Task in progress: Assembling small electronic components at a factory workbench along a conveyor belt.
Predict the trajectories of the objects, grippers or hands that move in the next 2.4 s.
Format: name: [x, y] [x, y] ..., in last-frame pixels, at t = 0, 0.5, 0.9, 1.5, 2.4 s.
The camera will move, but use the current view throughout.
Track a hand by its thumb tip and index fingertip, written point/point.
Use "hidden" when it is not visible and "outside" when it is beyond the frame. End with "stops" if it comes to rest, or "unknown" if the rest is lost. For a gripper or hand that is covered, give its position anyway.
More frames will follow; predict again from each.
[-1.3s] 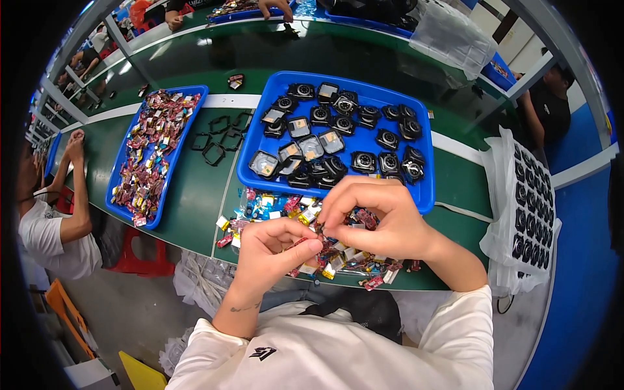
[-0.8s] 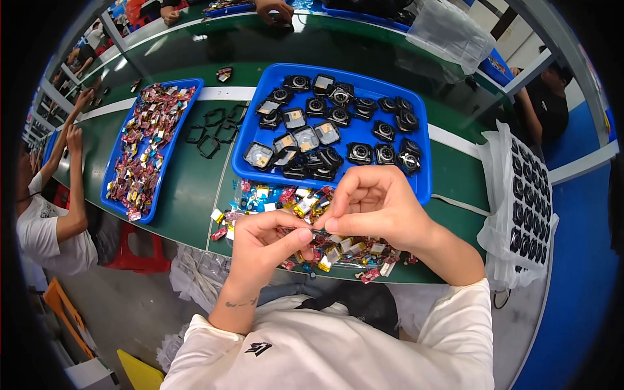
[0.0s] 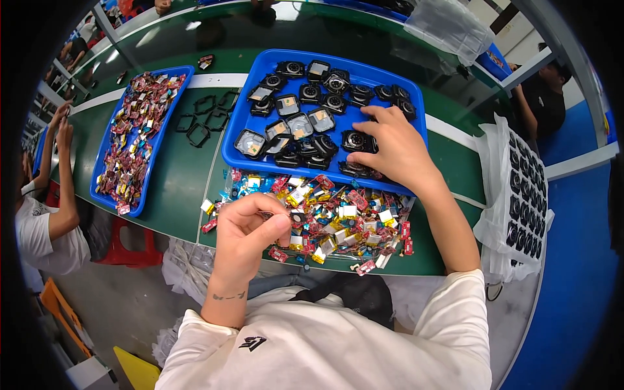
small red circuit board with wired parts: [293, 219] [286, 206] [299, 195] [298, 206] [310, 186]
black plastic camera housing: [358, 141] [361, 131] [326, 177] [309, 189] [329, 176]
left hand: [283, 221]/[282, 220] [286, 208]/[285, 205] [299, 205]/[299, 199] [298, 189]/[297, 184] [304, 198]/[303, 188]
right hand: [360, 146]/[359, 122] [364, 126]/[340, 120] [331, 166]/[321, 155] [315, 197]/[306, 173] [327, 177]/[332, 165]

